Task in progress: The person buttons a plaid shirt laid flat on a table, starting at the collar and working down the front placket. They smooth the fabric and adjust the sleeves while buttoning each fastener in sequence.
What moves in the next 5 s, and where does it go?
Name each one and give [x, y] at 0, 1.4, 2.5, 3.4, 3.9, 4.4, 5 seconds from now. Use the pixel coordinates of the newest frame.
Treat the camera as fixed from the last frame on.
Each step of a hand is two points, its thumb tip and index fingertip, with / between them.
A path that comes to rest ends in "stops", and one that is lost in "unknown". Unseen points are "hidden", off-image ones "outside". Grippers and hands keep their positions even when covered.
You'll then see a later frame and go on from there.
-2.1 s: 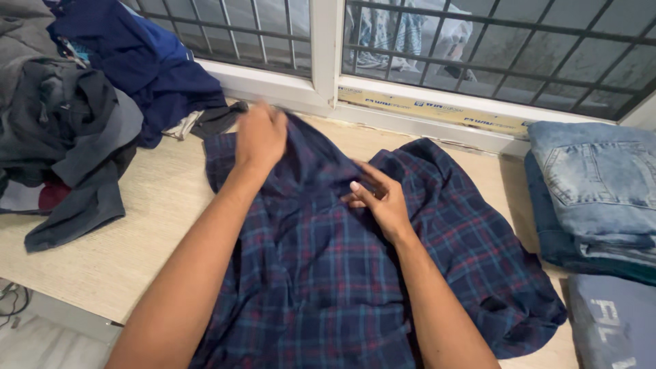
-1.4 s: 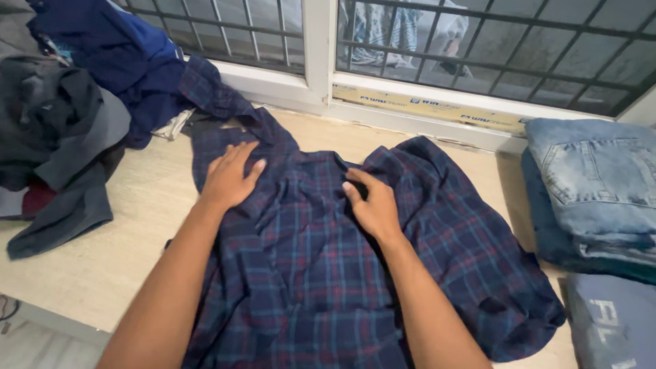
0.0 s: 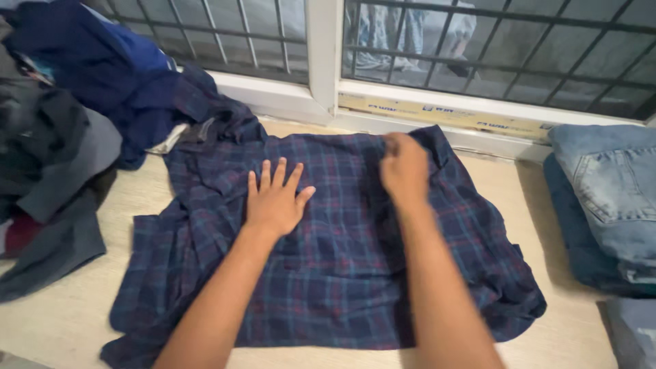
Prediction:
navy plaid shirt: [323, 238] [319, 261] [329, 251] [319, 298] [332, 324] [330, 294] [338, 259]
left hand: [313, 187]/[300, 158] [317, 216]/[308, 184] [339, 210]/[340, 199] outside outside/[429, 368] [445, 360]/[423, 294] [285, 215]/[271, 190]
right hand: [391, 143]/[387, 136] [451, 182]/[452, 178] [407, 203]/[408, 200] outside/[440, 354] outside/[502, 352] [497, 304]/[503, 267] [455, 286]/[469, 247]

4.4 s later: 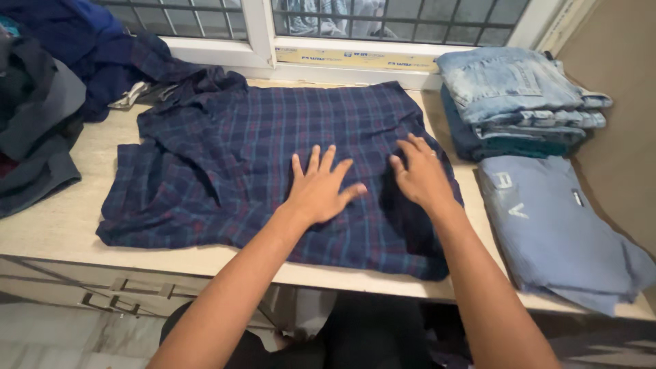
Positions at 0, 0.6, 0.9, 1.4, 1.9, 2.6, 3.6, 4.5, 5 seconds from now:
navy plaid shirt: [282, 174] [288, 161] [269, 160] [241, 156] [263, 176] [258, 181] [271, 175] [271, 182] [271, 182]
left hand: [362, 190]/[347, 158] [241, 131]/[228, 116] [193, 131]/[188, 115] [133, 203]/[171, 167] [156, 178]/[148, 160] [197, 151]/[201, 139] [194, 99]/[183, 81] [242, 137]/[237, 116] [283, 149]/[274, 128]
right hand: [397, 160]/[401, 138] [371, 156]/[380, 134] [358, 152]/[367, 129] [288, 155]/[287, 127] [176, 275]/[148, 269] [258, 149]/[264, 130] [340, 124]/[353, 105] [385, 153]/[409, 132] [380, 164]/[401, 142]

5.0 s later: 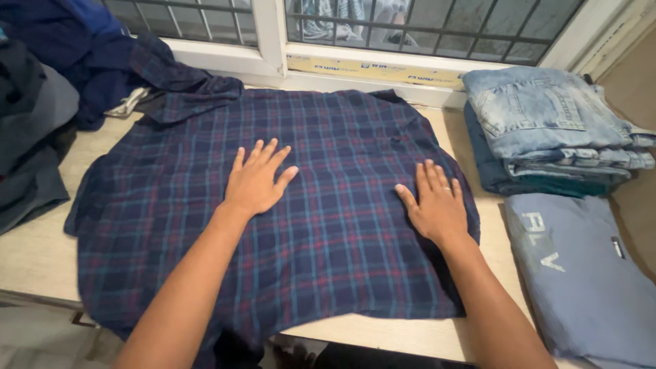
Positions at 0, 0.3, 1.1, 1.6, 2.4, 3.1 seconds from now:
navy plaid shirt: [282, 210] [282, 210] [271, 206] [290, 210] [271, 249] [270, 243]
left hand: [293, 172]/[284, 148] [294, 173]/[284, 145] [296, 165]/[288, 139] [317, 193]/[311, 175] [335, 330]/[313, 311] [328, 297]/[318, 282]
right hand: [398, 191]/[420, 166] [393, 176]/[421, 158] [394, 116]/[409, 100] [369, 200]/[379, 171] [391, 256]/[400, 246] [428, 288]/[435, 273]

